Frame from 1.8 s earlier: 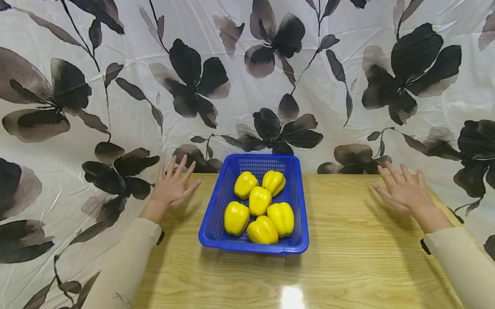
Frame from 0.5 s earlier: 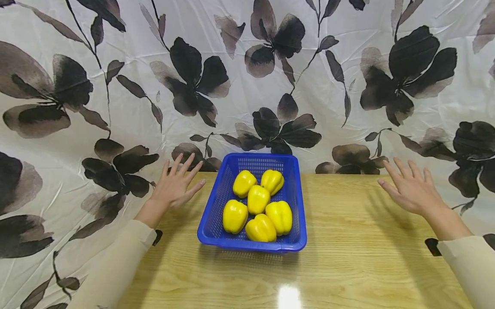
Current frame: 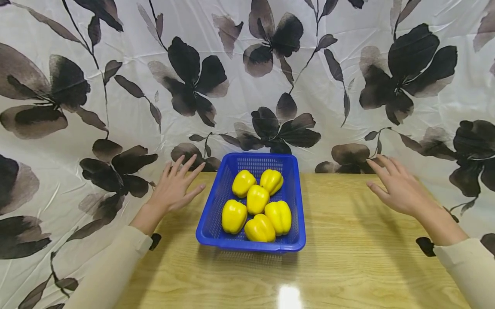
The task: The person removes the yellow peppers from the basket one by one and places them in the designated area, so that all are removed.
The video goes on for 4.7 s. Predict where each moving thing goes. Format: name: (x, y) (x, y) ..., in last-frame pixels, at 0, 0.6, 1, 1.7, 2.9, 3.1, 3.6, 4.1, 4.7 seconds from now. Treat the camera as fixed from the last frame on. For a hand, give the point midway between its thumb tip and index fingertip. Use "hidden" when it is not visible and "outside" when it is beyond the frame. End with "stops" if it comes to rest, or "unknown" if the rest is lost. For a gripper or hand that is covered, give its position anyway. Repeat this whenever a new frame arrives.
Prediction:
yellow bell pepper: (260, 229) (260, 229) (260, 229) (260, 229) (260, 229) (256, 229) (248, 228) (248, 230) (248, 218)
left hand: (198, 174) (201, 177) (199, 180) (205, 190) (211, 210) (213, 213) stops
right hand: (358, 170) (340, 173) (323, 177) (296, 190) (256, 220) (252, 229) (243, 232) (242, 230) (244, 213)

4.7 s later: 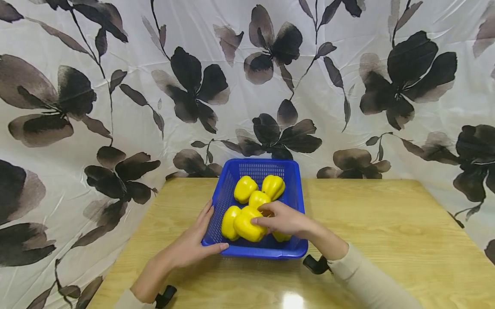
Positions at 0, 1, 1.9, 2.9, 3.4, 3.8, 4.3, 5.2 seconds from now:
yellow bell pepper: (250, 224) (275, 197) (303, 186) (318, 189) stops
right hand: (246, 219) (272, 195) (297, 184) (311, 185) (312, 186) (310, 185) (309, 186) (315, 186)

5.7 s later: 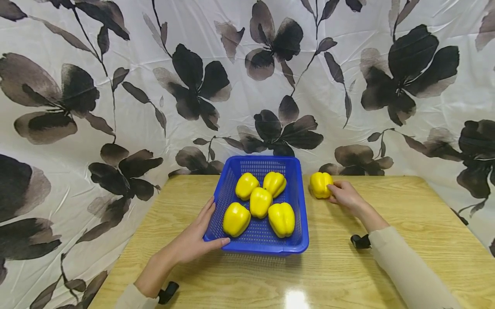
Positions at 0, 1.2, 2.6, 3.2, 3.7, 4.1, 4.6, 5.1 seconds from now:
yellow bell pepper: (282, 220) (282, 220) (282, 220) (281, 220) (279, 219) (276, 220) (269, 223) (265, 216)
right hand: (321, 183) (321, 184) (283, 200) (271, 206) (270, 215) (266, 219) (258, 217) (255, 206)

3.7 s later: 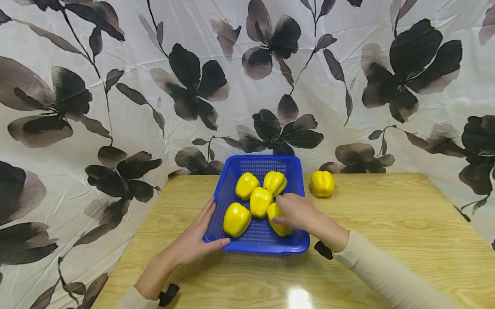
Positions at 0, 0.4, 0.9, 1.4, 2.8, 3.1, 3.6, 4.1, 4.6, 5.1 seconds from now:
yellow bell pepper: (280, 219) (276, 220) (270, 223) (265, 216) (286, 196) (293, 193) (306, 189) (319, 187) (330, 184) (340, 182)
right hand: (270, 215) (266, 219) (258, 217) (255, 207) (279, 187) (286, 185) (301, 181) (314, 179) (326, 176) (336, 174)

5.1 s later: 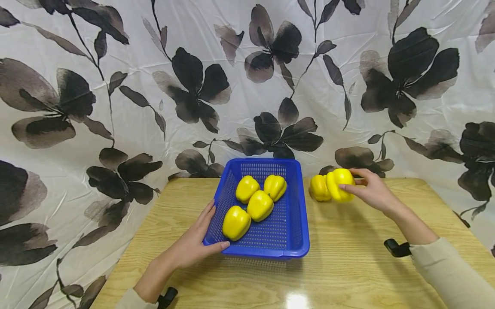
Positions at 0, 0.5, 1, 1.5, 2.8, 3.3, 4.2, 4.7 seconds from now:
yellow bell pepper: (340, 185) (349, 184) (354, 183) (353, 186) (348, 186) stops
right hand: (336, 177) (344, 176) (348, 175) (347, 179) (339, 180) (344, 181) (323, 183) (300, 186)

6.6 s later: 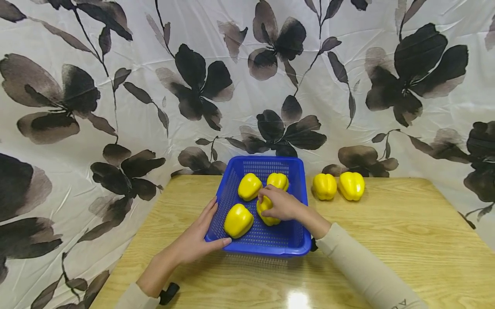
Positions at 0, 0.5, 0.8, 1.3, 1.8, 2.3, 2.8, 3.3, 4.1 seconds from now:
yellow bell pepper: (268, 210) (268, 209) (268, 209) (261, 202) (265, 193) (277, 189) (291, 188) (304, 184) (328, 185)
right hand: (253, 207) (259, 204) (259, 208) (253, 199) (258, 189) (271, 184) (285, 182) (299, 179) (324, 180)

